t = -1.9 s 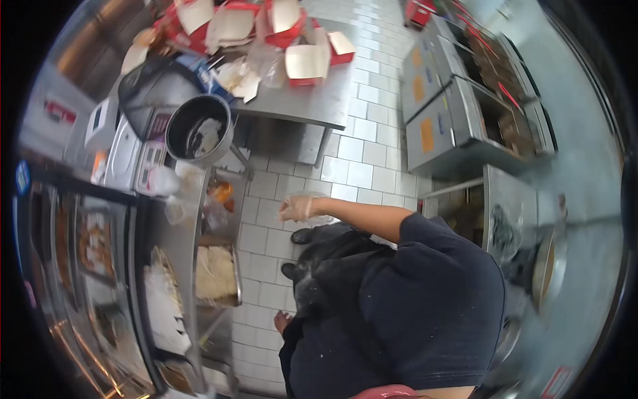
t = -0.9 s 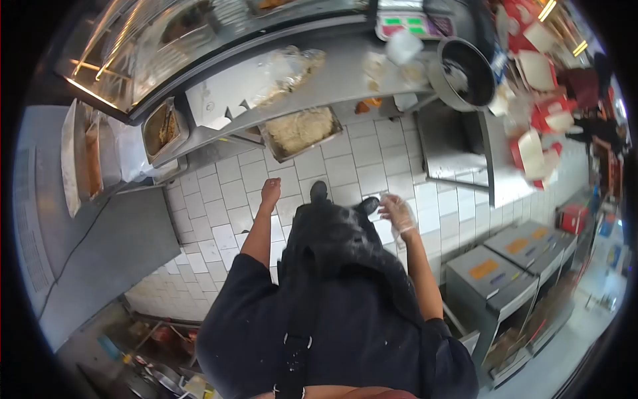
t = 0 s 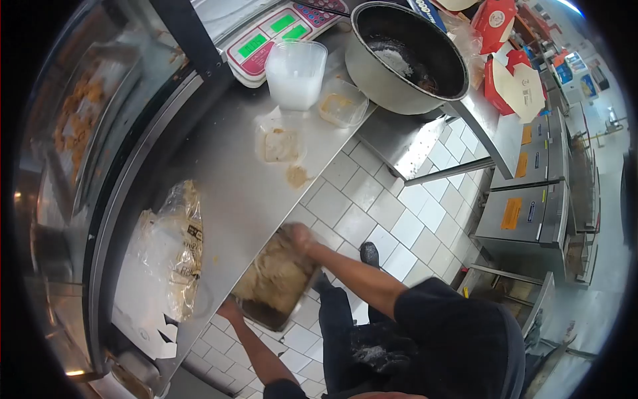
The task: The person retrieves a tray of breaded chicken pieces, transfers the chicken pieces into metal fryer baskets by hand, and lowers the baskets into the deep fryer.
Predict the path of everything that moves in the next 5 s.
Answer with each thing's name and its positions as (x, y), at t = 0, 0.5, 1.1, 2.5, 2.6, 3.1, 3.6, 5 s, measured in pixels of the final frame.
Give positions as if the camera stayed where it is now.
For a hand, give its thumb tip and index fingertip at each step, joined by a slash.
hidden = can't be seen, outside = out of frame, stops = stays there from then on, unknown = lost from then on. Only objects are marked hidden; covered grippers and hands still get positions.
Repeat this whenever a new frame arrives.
steel tray of breaded chicken with plastic wrap: (274, 277) (362, 286) (494, 284) (570, 179) (570, 177) (565, 168) (564, 152) (561, 156)
left hand: (218, 291)/(218, 288) (309, 322)/(304, 315) (479, 275)/(480, 268) (572, 156)/(567, 157) (573, 154)/(569, 155) (572, 141)/(569, 140) (562, 107)/(557, 108) (594, 136)/(594, 138)
right hand: (286, 238)/(287, 228) (419, 301)/(422, 299) (506, 326)/(502, 329) (585, 207)/(583, 215) (586, 205)/(584, 214) (584, 189)/(583, 195) (583, 171)/(583, 178) (592, 140)/(591, 139)

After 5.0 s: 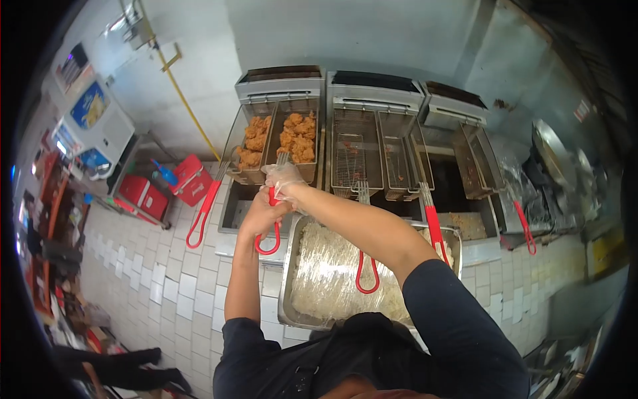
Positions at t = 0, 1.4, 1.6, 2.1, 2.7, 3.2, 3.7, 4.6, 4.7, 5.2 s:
red-handled fryer basket of fried chicken: (296, 140) (455, 148) (451, 158) stops
red-handled fryer basket of fried chicken: (252, 143) (252, 143) (252, 143) (252, 143) (252, 145) (252, 145) (247, 136) (188, 157) (185, 158) (187, 147)
red-handled wire fryer basket: (355, 152) (355, 152) (355, 152) (355, 152) (355, 152) (354, 155) (324, 119) (247, 139) (254, 134) (271, 158)
left hand: (295, 207)/(290, 195) (506, 212)/(490, 195) (503, 222)/(482, 210) (385, 181)/(384, 161) (218, 192)/(207, 192) (220, 187)/(221, 186) (206, 196)/(206, 189) (159, 252)/(154, 245) (156, 254)/(151, 249) (154, 243)/(150, 238)
right hand: (268, 172)/(263, 173) (480, 180)/(474, 174) (479, 189)/(471, 187) (494, 224)/(490, 221) (392, 265)/(400, 242) (351, 211)/(353, 208) (322, 206)/(331, 196) (225, 177)/(231, 178) (223, 173)/(231, 176) (239, 187)/(247, 186)

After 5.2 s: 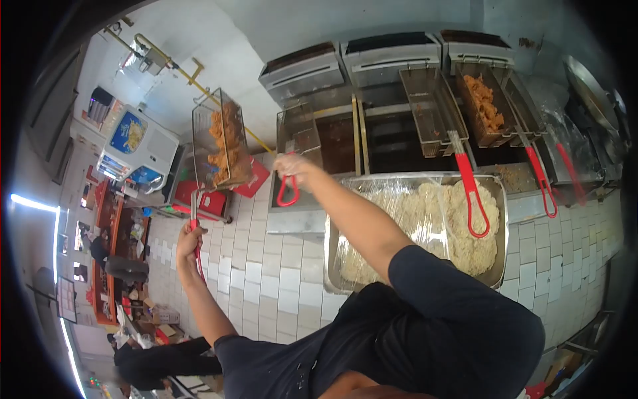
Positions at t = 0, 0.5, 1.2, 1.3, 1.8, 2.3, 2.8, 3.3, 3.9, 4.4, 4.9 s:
red-handled fryer basket of fried chicken: (221, 142) (233, 133) (252, 122) (254, 114) (326, 72) (379, 94) (377, 111) (387, 114) stops
red-handled wire fryer basket: (299, 135) (305, 104) (320, 116) stops
red-handled wire fryer basket: (433, 110) (433, 110) (433, 110) (433, 110) (433, 110) (433, 110) (433, 110) (433, 110) (433, 110) (437, 79) (321, 33)
left hand: (203, 229)/(199, 225) (211, 220)/(207, 215) (222, 215)/(220, 208) (221, 210)/(219, 203) (264, 163)/(267, 157) (339, 161)/(343, 149) (371, 160)/(358, 139) (406, 166)/(397, 165) (478, 180)/(478, 182) (489, 162)/(484, 164) (334, 114)/(327, 118)
right hand: (272, 166)/(279, 164) (276, 144)/(283, 145) (292, 165)/(300, 164) (301, 159)/(312, 157) (264, 161)/(264, 174) (326, 152)/(324, 156) (365, 152)/(367, 152) (429, 217)/(437, 197) (474, 186)/(472, 190) (464, 204)/(466, 178) (293, 211)/(294, 163)

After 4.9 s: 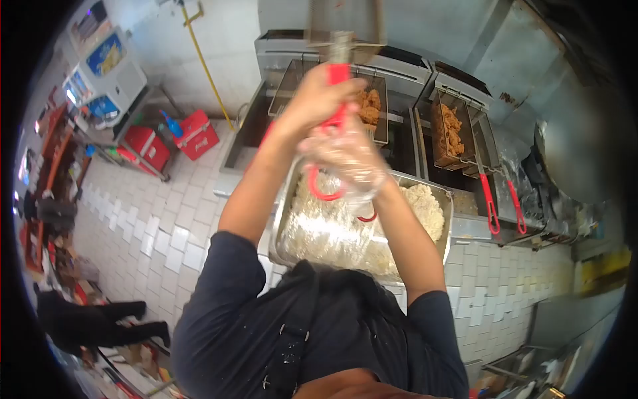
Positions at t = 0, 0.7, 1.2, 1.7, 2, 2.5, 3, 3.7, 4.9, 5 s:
steel tray of breaded chicken with plastic wrap: (359, 225) (359, 225) (359, 225) (359, 225) (362, 226) (358, 224) (340, 225) (269, 209) stops
red-handled wire fryer basket: (345, 22) (257, 81) (246, 87) (260, 90) (258, 91) (269, 97) stops
left hand: (363, 82)/(352, 84) (239, 101)/(234, 104) (226, 111)/(226, 112) (227, 117)/(225, 117) (226, 121)/(226, 123) (262, 209)/(269, 216) (257, 205)/(257, 211) (183, 185)/(187, 188) stops
right hand: (305, 146)/(314, 108) (201, 113)/(210, 112) (372, 148)/(380, 131) (457, 244)/(470, 250) (443, 236)/(452, 241) (441, 235)/(444, 240) (426, 232)/(429, 237) (295, 179)/(313, 164) (272, 171)/(285, 167) (275, 170)/(287, 164)

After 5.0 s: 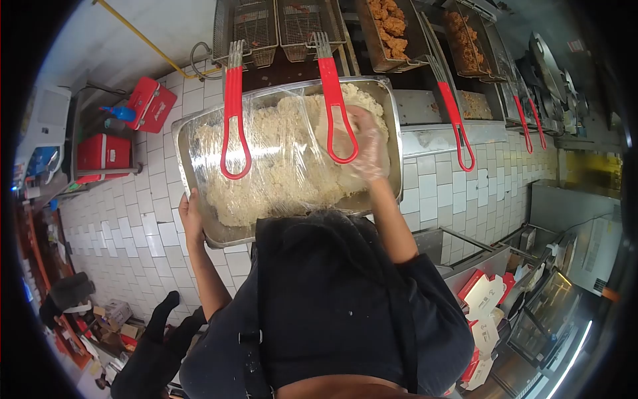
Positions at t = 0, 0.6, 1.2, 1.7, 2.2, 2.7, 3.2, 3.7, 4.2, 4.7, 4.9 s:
handful of raw breaded chicken: hidden (349, 167) (340, 142) (376, 34) (298, 37) stops
right hand: (337, 129)/(345, 114) (334, 163)/(357, 137) (323, 141)/(336, 121) (366, 47)/(376, 10) (302, 31)/(290, 23) (340, 115)/(361, 93) (335, 140)/(351, 112) (323, 134)/(324, 118) (370, 150)/(374, 134) (345, 138)/(358, 122) (341, 138)/(352, 132)

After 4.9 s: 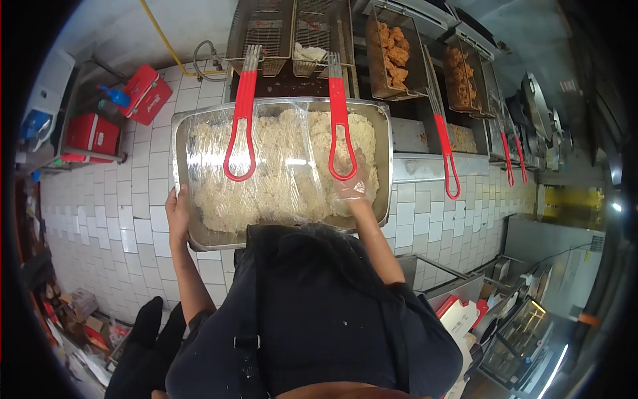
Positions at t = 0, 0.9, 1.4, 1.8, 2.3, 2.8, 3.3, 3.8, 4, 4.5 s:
steel tray of breaded chicken with plastic wrap: (281, 171) (281, 169) (282, 171) (283, 170) (282, 170) (282, 168) (273, 162) (270, 159) (274, 162) (282, 170)
handful of raw breaded chicken: (344, 165) (305, 137) (362, 147) (377, 160) (306, 148) (335, 156) (395, 42) (313, 41) (318, 35) (318, 35)
right hand: (336, 157)/(346, 152) (303, 153)/(313, 125) (345, 165)/(357, 135) (358, 174)/(367, 152) (302, 165)/(321, 131) (340, 172)/(341, 139) (396, 34)/(401, 17) (313, 38)/(302, 24) (337, 14)/outside (330, 173)/(356, 143)

